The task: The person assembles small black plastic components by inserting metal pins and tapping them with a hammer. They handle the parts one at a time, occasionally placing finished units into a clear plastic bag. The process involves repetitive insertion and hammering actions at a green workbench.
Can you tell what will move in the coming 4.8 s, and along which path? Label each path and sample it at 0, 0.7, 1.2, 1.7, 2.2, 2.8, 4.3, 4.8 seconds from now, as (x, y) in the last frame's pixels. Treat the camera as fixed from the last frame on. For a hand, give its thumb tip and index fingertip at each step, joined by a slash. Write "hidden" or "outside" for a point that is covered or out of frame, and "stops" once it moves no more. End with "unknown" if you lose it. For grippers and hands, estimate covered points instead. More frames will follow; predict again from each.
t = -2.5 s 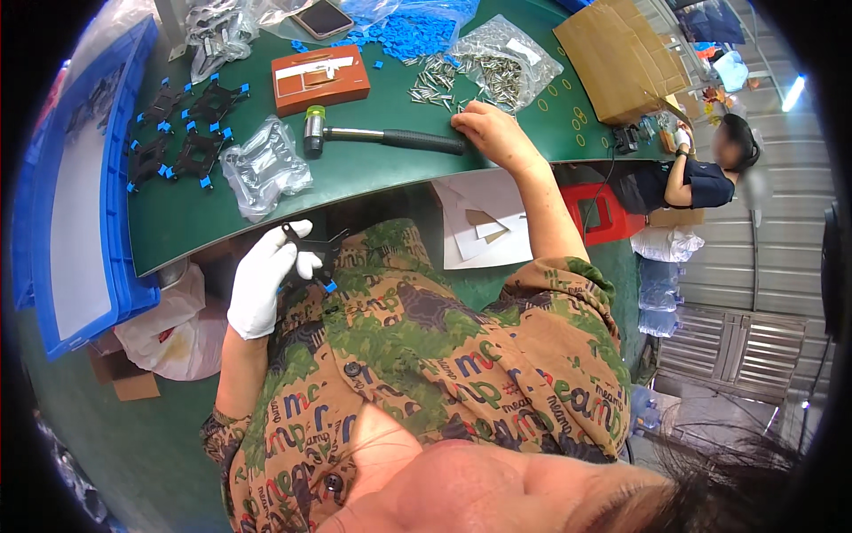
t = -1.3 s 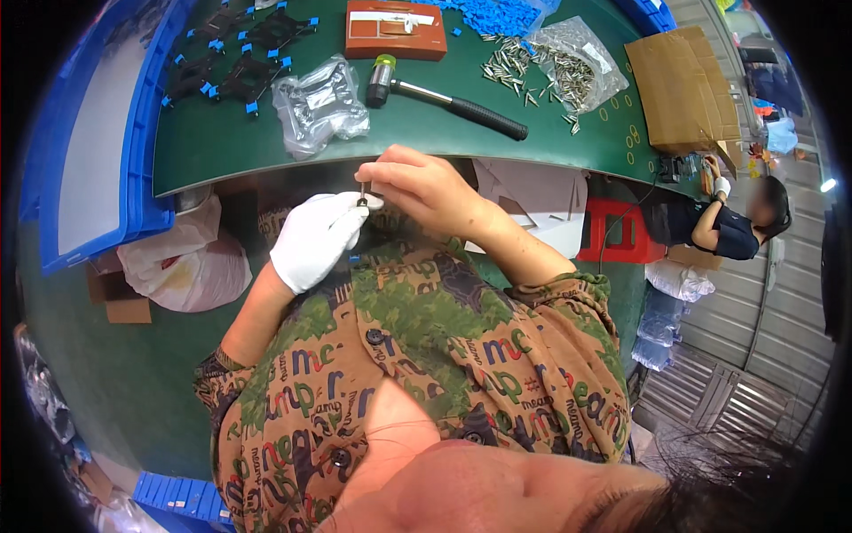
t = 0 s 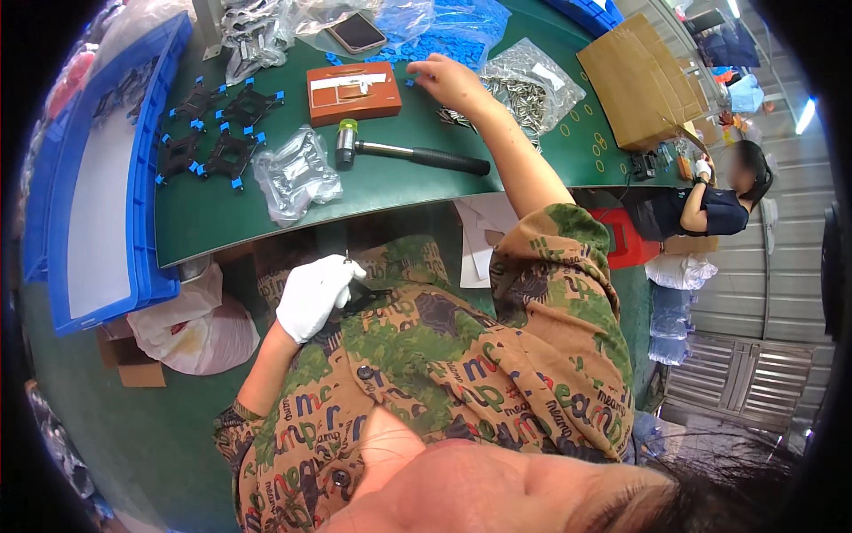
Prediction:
black plastic X-shaped bracket: (361, 293) (362, 294) (361, 294) (368, 287) (370, 291) (370, 302) (337, 263) (350, 269)
small blue plastic clip: (410, 83) (410, 83) (389, 144) (357, 259) (359, 254) (362, 269) (356, 236) (376, 245)
left hand: (349, 268)/(358, 277) (350, 268)/(360, 277) (355, 270)/(361, 281) (359, 269)/(362, 281) (361, 270)/(366, 279) (368, 279)/(372, 291) (336, 258)/(346, 244) (337, 256)/(348, 247)
right hand: (414, 79)/(412, 74) (414, 72)/(411, 68) (407, 89)/(412, 84) (364, 267)/(365, 257) (368, 260)/(370, 253) (368, 277)/(386, 275) (471, 125)/(466, 120) (429, 164)/(423, 156)

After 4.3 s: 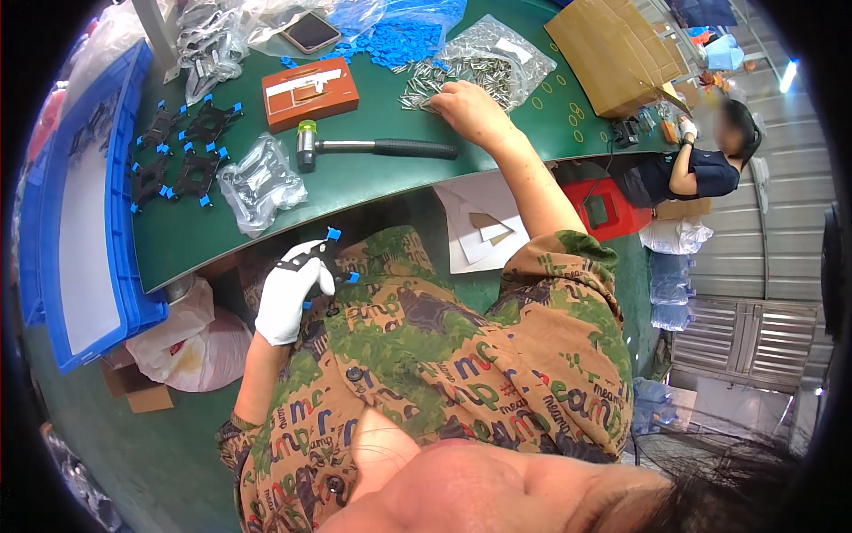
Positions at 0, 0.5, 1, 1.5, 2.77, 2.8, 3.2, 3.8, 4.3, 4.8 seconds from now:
black plastic X-shaped bracket: (317, 265) (331, 270) (335, 273) (335, 275) (343, 291) stops
small blue plastic clip: (333, 235) (355, 241) hidden hidden (363, 295) stops
small metal pin: hidden hidden (313, 252) (313, 253) (325, 269) (325, 268) (323, 267) (320, 262) stops
left hand: (315, 260)/(325, 244) (316, 257)/(327, 247) (329, 255)/(334, 255) (326, 256)/(332, 258) (323, 275)/(338, 279) stops
right hand: (442, 108)/(436, 104) (397, 152)/(390, 145) (335, 258)/(321, 254) (328, 259)/(319, 253) (331, 261)/(313, 257) (332, 261)/(313, 257) (336, 265)/(314, 253) (393, 54)/(388, 53) (381, 63)/(392, 64) (386, 75)/(385, 69)

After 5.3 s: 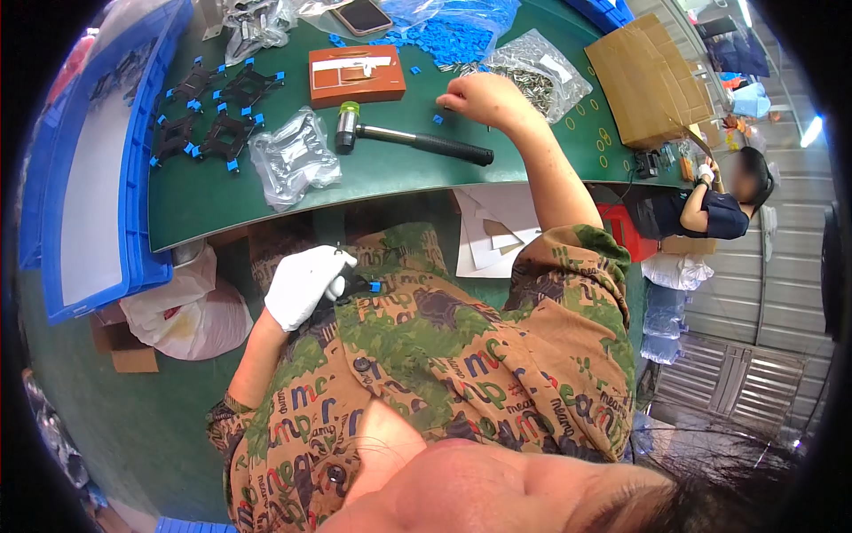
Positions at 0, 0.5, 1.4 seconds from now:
small metal pin: (338, 245) (341, 243) (353, 255)
small blue plastic clip: (437, 119) (431, 120) (354, 247)
right hand: (440, 101)/(452, 101) (433, 118)/(453, 125) (362, 251)/(370, 246)

